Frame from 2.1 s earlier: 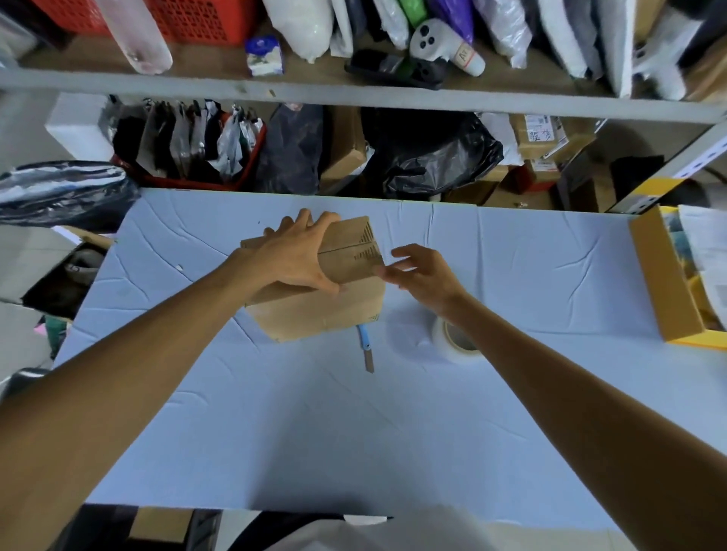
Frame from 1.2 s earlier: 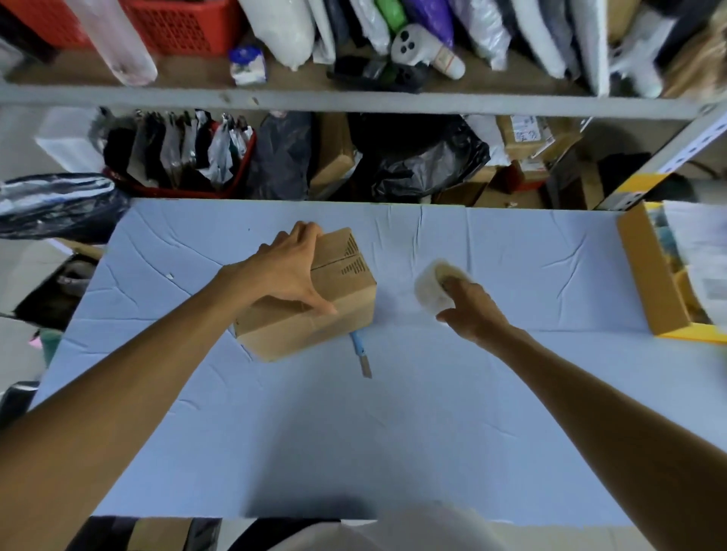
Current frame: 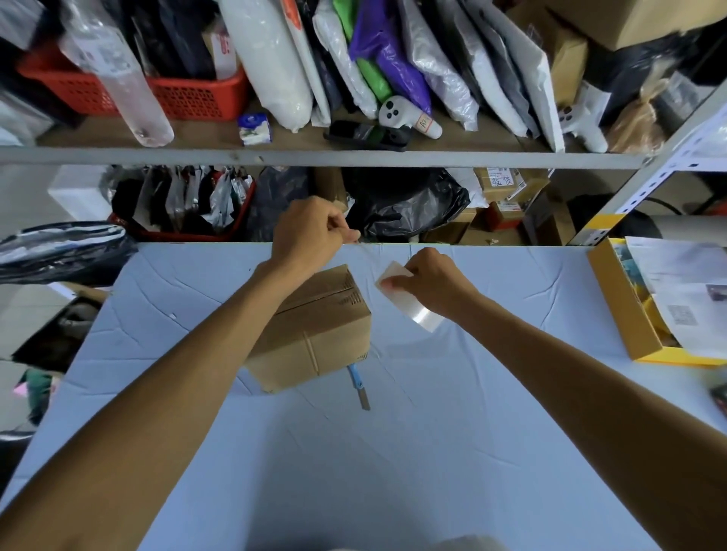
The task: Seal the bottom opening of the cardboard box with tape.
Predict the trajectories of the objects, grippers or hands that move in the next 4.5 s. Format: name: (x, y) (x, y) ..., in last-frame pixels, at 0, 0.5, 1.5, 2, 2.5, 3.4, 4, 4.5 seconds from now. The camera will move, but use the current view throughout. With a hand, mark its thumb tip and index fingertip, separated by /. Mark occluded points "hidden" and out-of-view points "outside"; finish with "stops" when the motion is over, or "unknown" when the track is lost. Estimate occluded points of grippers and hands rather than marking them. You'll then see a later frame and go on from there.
roll of clear packing tape: (410, 298) (409, 303) (420, 314) (411, 312) (420, 328) (404, 357) (390, 349) (390, 345)
left hand: (360, 229)/(349, 234) (366, 215)/(362, 222) (371, 245)/(367, 243) (371, 239)/(364, 245) (365, 242)/(355, 242) (352, 253)/(342, 245) (346, 255)/(338, 247) (346, 259)/(344, 253)
right hand: (386, 273)/(407, 280) (399, 273)/(411, 289) (397, 281)/(419, 294) (393, 294)/(405, 300) (385, 289)/(419, 306) (384, 313)/(409, 325) (370, 308)/(394, 322) (366, 306)/(393, 323)

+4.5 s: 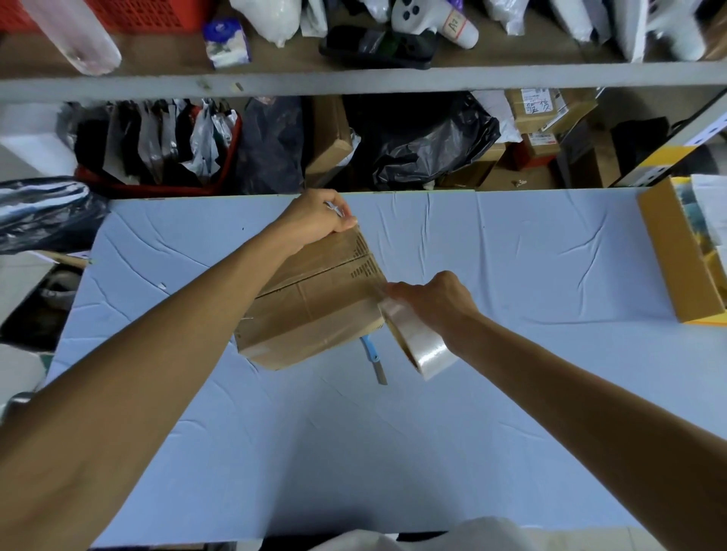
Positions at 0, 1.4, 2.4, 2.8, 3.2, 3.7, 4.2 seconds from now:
roll of clear packing tape: (418, 336) (420, 339) (461, 373) (462, 385) (459, 376) stops
left hand: (356, 219)/(352, 211) (367, 313)/(387, 271) (374, 294)/(392, 263) (375, 294)/(394, 265) (371, 292)/(399, 269) (385, 336)/(394, 327) (357, 364)/(363, 363)
right hand: (384, 281)/(417, 300) (387, 286)/(419, 304) (418, 318)/(428, 336) (423, 332)/(426, 338) (434, 336)/(436, 341) (429, 336)/(428, 338) (426, 338)/(427, 340)

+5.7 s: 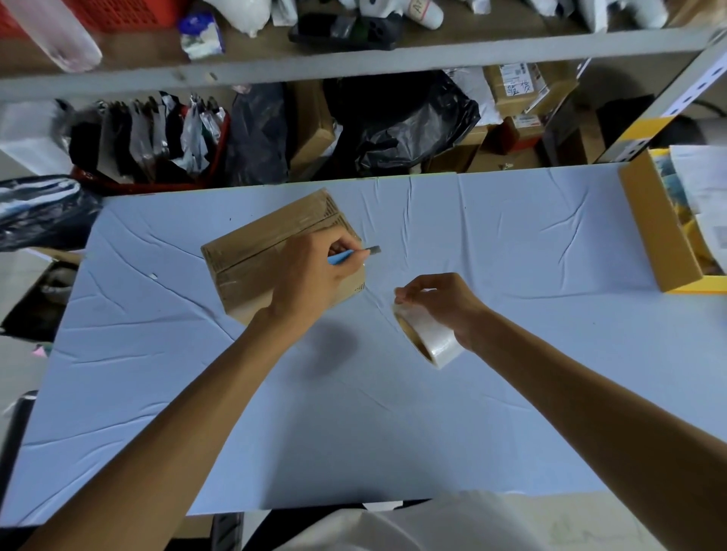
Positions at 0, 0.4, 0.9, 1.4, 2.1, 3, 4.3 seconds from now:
roll of clear packing tape: (428, 333) (427, 330) (423, 331) (432, 330) (443, 331) (457, 349) (454, 346)
small blue-handled knife: (350, 255) (356, 257) (357, 265) (360, 265) (348, 259) (352, 259) (358, 268)
left hand: (365, 252)/(357, 253) (368, 253)/(357, 254) (363, 268)/(357, 270) (361, 274)/(358, 272) (357, 260)/(352, 259) (359, 263)/(352, 267) (360, 269)/(355, 273)
right hand: (395, 290)/(398, 297) (393, 289)/(396, 295) (390, 290)/(392, 296) (394, 287)/(398, 296) (406, 287)/(408, 295) (411, 323)/(418, 326) (429, 322)/(431, 317)

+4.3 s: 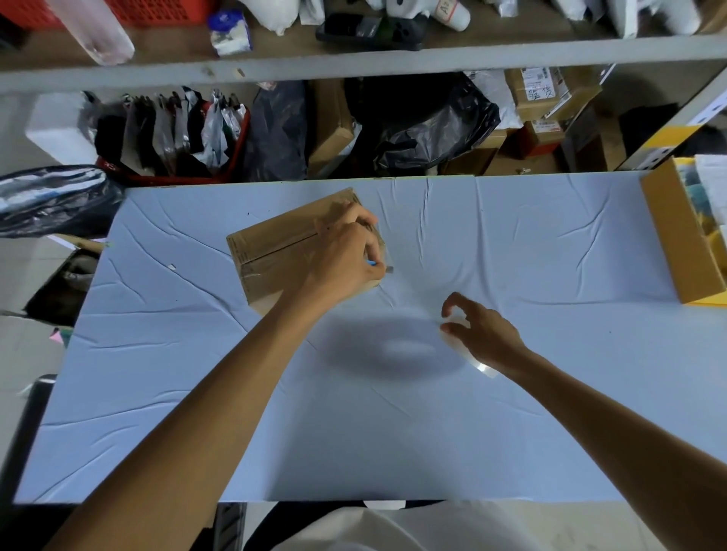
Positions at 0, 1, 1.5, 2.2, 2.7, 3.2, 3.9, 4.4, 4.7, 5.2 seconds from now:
brown cardboard box: (302, 252) (305, 255) (303, 257) (304, 253) (306, 252) (306, 257) (313, 259) (339, 257) (344, 257) (339, 235)
roll of clear packing tape: (470, 347) (451, 307) (445, 316) stops
small blue-handled knife: (376, 265) (373, 335) (359, 344) stops
left hand: (377, 266)/(373, 270) (370, 336)/(364, 332) (368, 230)/(367, 220) (379, 251)/(375, 231) (380, 253)/(375, 229) (376, 260)/(375, 230) (276, 236)/(226, 216) (301, 246)/(270, 227) (299, 258)/(264, 238) (280, 246)/(269, 239)
right hand: (444, 322)/(445, 317) (435, 332)/(441, 291) (403, 250)/(405, 261) (380, 259)/(392, 249) (389, 251)/(398, 253) (379, 247)/(375, 263) (369, 241)/(372, 246) (381, 248)/(399, 234) (384, 255)/(405, 238) (389, 231)/(402, 218)

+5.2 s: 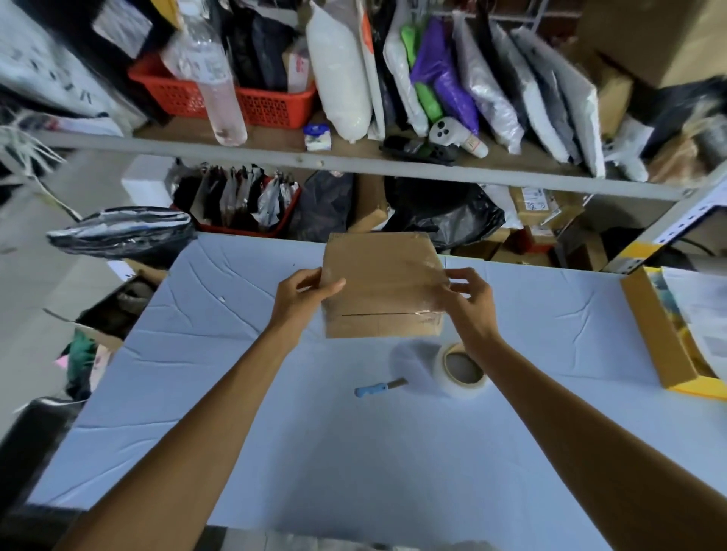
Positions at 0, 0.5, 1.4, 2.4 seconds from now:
brown cardboard box: (383, 285) (382, 263) (385, 262) (379, 301)
left hand: (344, 284)/(334, 278) (343, 299)/(314, 252) (346, 271)/(327, 258) (343, 328)/(321, 309)
right hand: (430, 282)/(439, 275) (429, 287)/(448, 269) (427, 283)/(445, 271) (404, 325)/(432, 314)

